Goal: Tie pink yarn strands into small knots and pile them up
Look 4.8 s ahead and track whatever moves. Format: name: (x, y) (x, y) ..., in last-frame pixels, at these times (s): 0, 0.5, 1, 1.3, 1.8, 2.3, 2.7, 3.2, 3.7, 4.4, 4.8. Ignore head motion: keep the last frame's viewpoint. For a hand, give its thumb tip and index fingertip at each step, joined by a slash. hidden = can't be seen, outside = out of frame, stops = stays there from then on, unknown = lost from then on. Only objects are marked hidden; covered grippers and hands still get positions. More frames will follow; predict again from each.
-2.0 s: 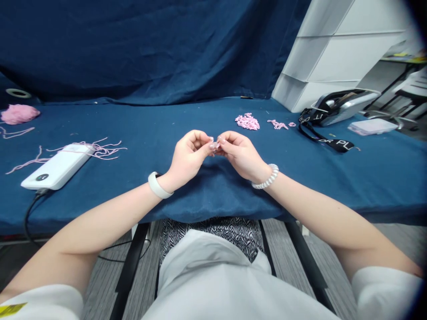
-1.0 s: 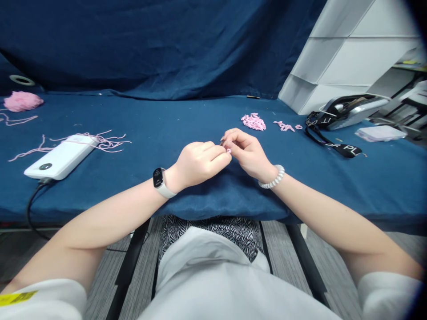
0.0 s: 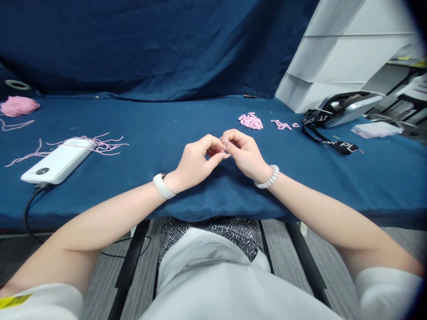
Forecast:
pink yarn strand: (225, 149) (219, 142) (219, 141) (218, 141) (218, 142) (221, 147) (222, 151) (222, 154) (221, 148) (223, 153) (221, 148)
left hand: (226, 154)/(221, 153) (233, 151)/(210, 142) (226, 142)/(211, 131) (225, 140)/(207, 133) (227, 141)/(204, 141) (230, 145)/(218, 146) (230, 149)/(223, 149) (230, 152)/(218, 153) (230, 145)/(217, 145) (231, 151)/(218, 151) (228, 146)/(216, 147)
right hand: (220, 142)/(223, 147) (219, 142)/(223, 145) (224, 137)/(225, 143) (223, 139)/(223, 144) (223, 141)/(223, 145) (224, 141)/(225, 146) (221, 145)/(223, 146) (220, 149)/(233, 111) (235, 133)/(221, 138) (218, 141)/(223, 156) (219, 138)/(225, 152)

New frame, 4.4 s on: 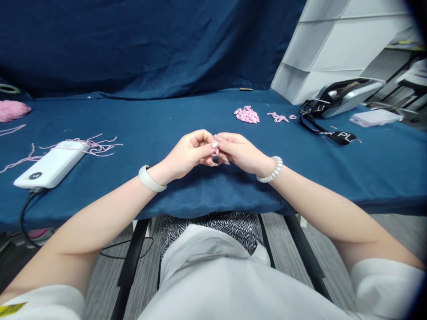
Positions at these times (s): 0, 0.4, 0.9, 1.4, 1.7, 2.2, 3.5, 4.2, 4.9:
pink yarn strand: (216, 148) (214, 144) (213, 142) (213, 142) (211, 141) (211, 140) (215, 157) (213, 157) (215, 161)
left hand: (224, 147)/(212, 147) (221, 141)/(209, 143) (217, 140)/(209, 143) (217, 141)/(210, 144) (216, 137)/(210, 141) (214, 137)/(206, 139) (219, 159)/(212, 156) (220, 159)/(212, 157) (214, 153)/(210, 150)
right hand: (210, 137)/(217, 152) (211, 133)/(219, 148) (216, 138)/(221, 147) (216, 145)/(218, 152) (217, 147)/(214, 151) (216, 148)/(211, 146) (219, 161)/(214, 160) (217, 160)/(215, 162) (215, 164)/(222, 169)

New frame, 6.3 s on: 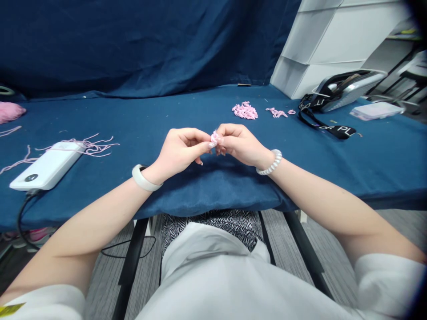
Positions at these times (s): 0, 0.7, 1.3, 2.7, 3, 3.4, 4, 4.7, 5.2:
left hand: (218, 145)/(214, 145) (221, 147)/(211, 147) (214, 138)/(213, 139) (206, 137)/(206, 140) stops
right hand: (211, 142)/(219, 143) (213, 144)/(210, 140) (217, 133)/(217, 133) (214, 136)/(214, 136) (216, 133)/(213, 133) (210, 134)/(214, 138) (212, 126)/(219, 135) (209, 132)/(217, 142) (214, 130)/(219, 141)

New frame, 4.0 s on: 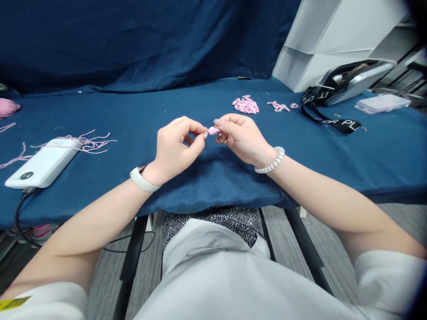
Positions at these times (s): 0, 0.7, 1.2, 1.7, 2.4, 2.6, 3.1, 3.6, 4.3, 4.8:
left hand: (203, 135)/(205, 136) (202, 133)/(203, 136) (203, 134)/(205, 136) (201, 128)/(203, 123) (205, 132)/(204, 130) (206, 135)/(206, 130) (203, 134)/(206, 134) stops
right hand: (211, 120)/(218, 130) (207, 126)/(216, 137) (213, 124)/(218, 136) (215, 121)/(214, 129) (211, 121)/(218, 133) (208, 125)/(217, 133) (206, 131)/(214, 136) (205, 132)/(205, 124) (207, 128)/(212, 132) (207, 135)/(216, 135)

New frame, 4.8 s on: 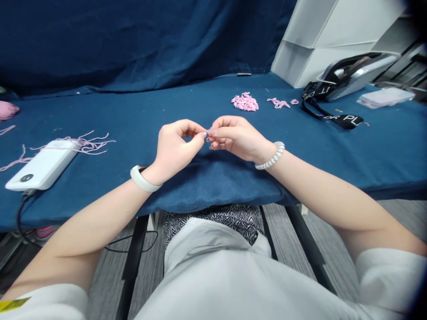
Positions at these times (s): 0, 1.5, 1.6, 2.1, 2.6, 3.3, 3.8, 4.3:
left hand: (204, 135)/(205, 136) (203, 134)/(207, 134) (203, 135)/(206, 136) (199, 132)/(200, 133) (199, 130)/(199, 132) (199, 130)/(199, 131) (209, 136)/(208, 124) (205, 132)/(207, 130)
right hand: (205, 134)/(215, 133) (211, 135)/(208, 134) (211, 136)/(207, 133) (210, 133)/(208, 130) (207, 128)/(208, 125) (206, 134)/(209, 125) (204, 136)/(211, 120) (206, 136)/(212, 117)

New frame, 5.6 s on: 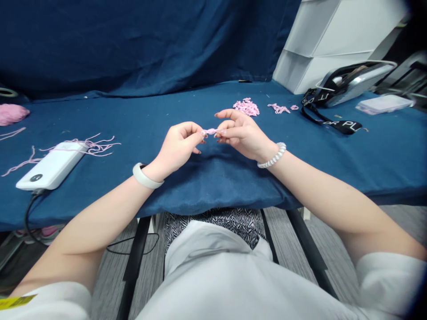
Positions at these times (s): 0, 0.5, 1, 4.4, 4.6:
right hand: (218, 135)/(218, 116) (219, 130)/(217, 118) (209, 133)/(214, 137) (255, 109)/(263, 98) (255, 110)/(263, 99)

